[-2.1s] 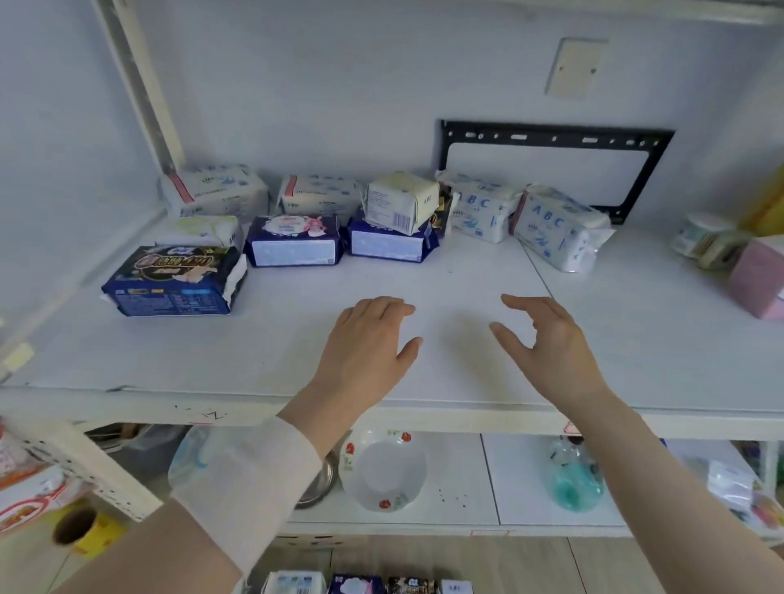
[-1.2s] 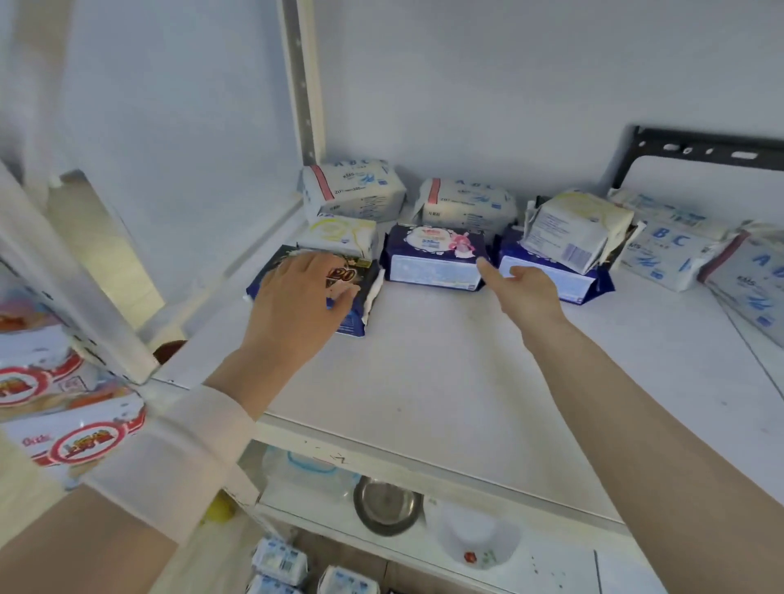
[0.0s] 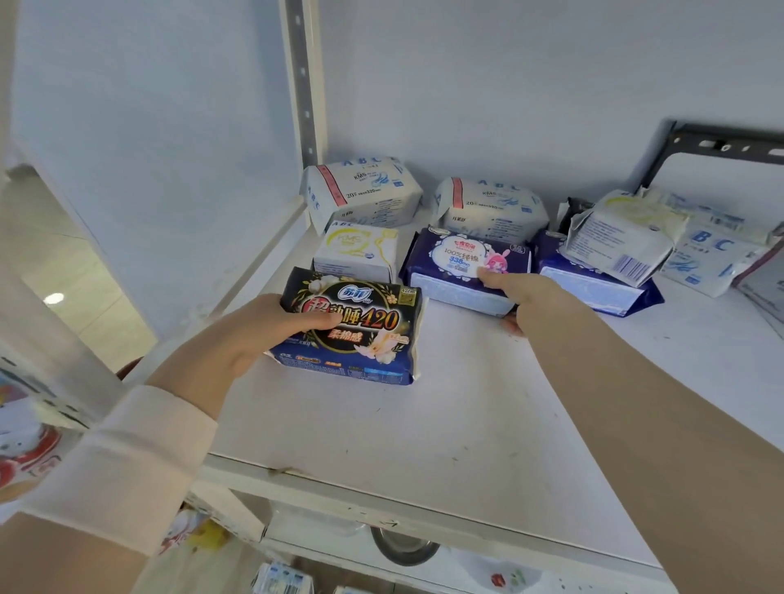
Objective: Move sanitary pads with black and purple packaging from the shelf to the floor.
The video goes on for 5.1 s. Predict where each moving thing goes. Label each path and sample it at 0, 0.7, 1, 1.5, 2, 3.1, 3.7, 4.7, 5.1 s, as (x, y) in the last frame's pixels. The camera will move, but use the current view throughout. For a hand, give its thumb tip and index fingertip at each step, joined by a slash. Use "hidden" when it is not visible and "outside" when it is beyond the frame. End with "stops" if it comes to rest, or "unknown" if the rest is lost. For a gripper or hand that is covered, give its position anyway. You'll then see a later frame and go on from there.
black sanitary pad pack: (352, 325) (368, 369) (417, 467) outside outside outside outside outside outside
purple sanitary pad pack: (468, 268) (518, 308) (586, 358) outside outside outside outside outside outside
left hand: (344, 320)/(332, 321) (348, 363)/(356, 342) (387, 447)/(378, 412) outside outside outside outside outside outside
right hand: (471, 265)/(507, 281) (522, 299)/(533, 313) (611, 347)/(590, 355) outside outside outside outside outside outside

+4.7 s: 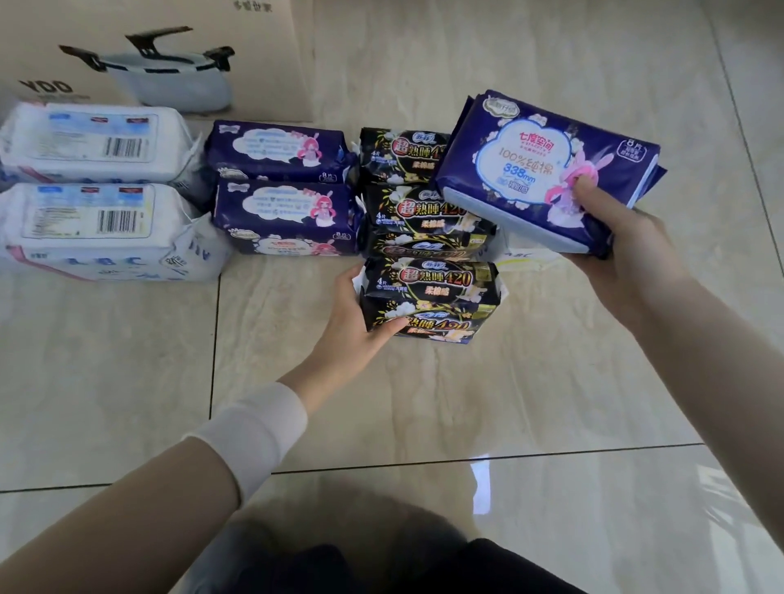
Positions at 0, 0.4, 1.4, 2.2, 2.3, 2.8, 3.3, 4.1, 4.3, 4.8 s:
black sanitary pad pack: (431, 298) (437, 287) (437, 277) (438, 268) stops
purple sanitary pad pack: (546, 174) (562, 186) (545, 195) (181, 229) (136, 243) (84, 268) (166, 277) (190, 279) (200, 278) (199, 265)
left hand: (406, 318)/(368, 270) (411, 313)/(371, 266) (413, 308)/(377, 248) (249, 284)/(193, 209) (248, 295)/(197, 223) (234, 319)/(207, 270) (225, 356)/(211, 309) (241, 356)/(226, 317) (243, 345)/(230, 306) (238, 358)/(225, 314)
right hand: (569, 179)/(560, 177) (574, 181)/(565, 178) (558, 198)/(550, 195) (342, 243)/(369, 183) (327, 253)/(349, 194) (299, 269)/(322, 204) (312, 294)/(318, 226) (317, 290)/(342, 235) stops

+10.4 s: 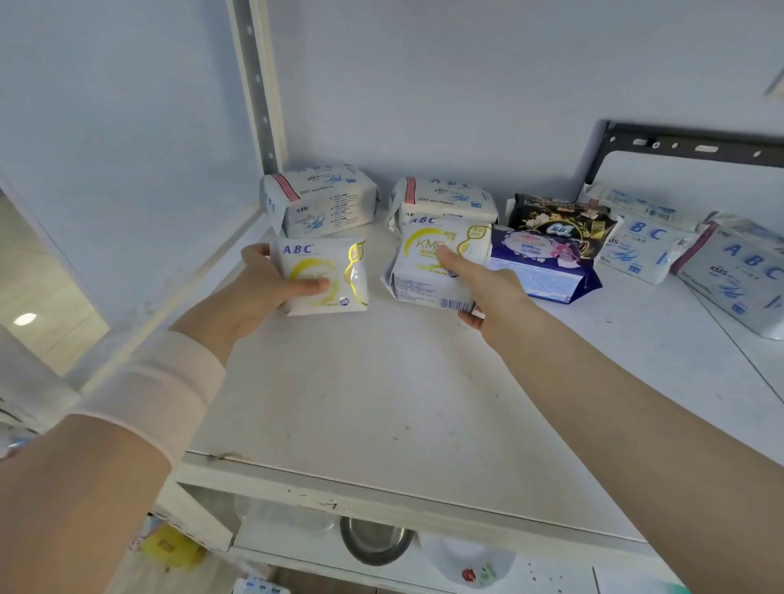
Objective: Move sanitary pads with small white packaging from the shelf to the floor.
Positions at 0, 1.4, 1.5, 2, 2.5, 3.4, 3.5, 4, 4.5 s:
small white ABC pad pack: (439, 262) outside outside outside outside outside outside outside outside
small white ABC pad pack: (323, 274) outside outside outside outside outside outside outside outside
left hand: (330, 288)/(287, 258) outside outside outside outside outside outside outside outside
right hand: (434, 246)/(452, 267) outside outside outside outside outside outside outside outside

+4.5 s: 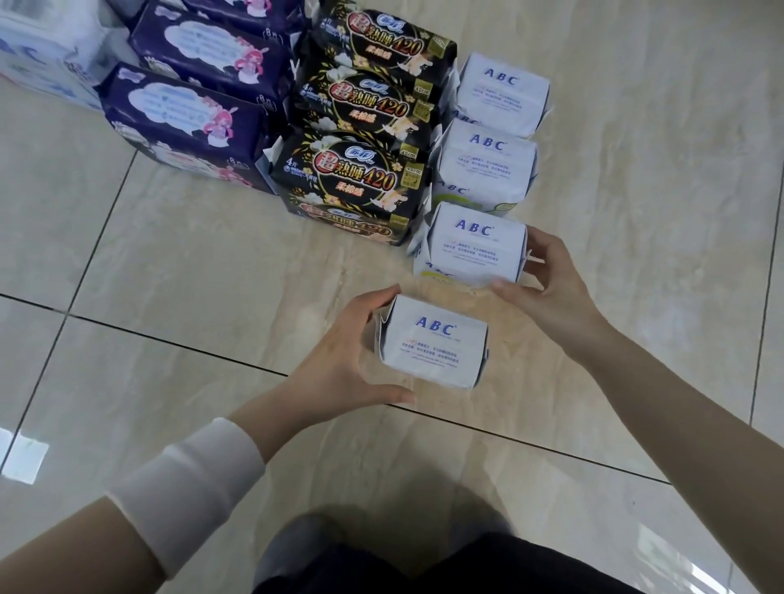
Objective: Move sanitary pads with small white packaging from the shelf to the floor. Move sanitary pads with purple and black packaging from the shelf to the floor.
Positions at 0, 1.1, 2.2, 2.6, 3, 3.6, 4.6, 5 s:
small white ABC pad pack: (474, 246) (477, 230) (483, 221) stops
small white ABC pad pack: (432, 343) (451, 297) (457, 304) stops
left hand: (418, 396)/(399, 288) (429, 324)/(418, 251) (520, 40)/(412, 37) unknown
right hand: (480, 280)/(514, 230) (524, 232)/(522, 224) (688, 114)/(719, 36) unknown

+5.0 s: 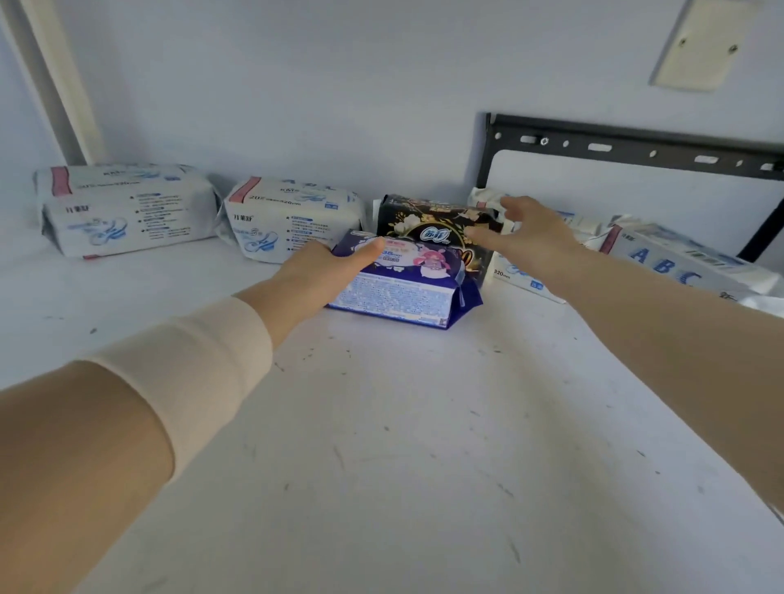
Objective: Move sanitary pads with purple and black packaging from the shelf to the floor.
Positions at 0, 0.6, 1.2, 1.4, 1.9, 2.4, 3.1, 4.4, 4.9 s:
purple sanitary pad pack: (402, 280) (403, 285) (402, 316) (408, 348) hidden hidden hidden outside outside
black sanitary pad pack: (439, 233) (432, 232) (476, 250) (506, 252) (727, 466) hidden hidden outside outside
left hand: (379, 235)/(348, 268) (394, 262)/(370, 270) (383, 296)/(376, 297) (387, 323)/(372, 321) unknown
right hand: (462, 223)/(499, 194) (438, 236)/(476, 210) (495, 226)/(529, 219) (537, 202)/(558, 204) (783, 303)/(768, 300) unknown

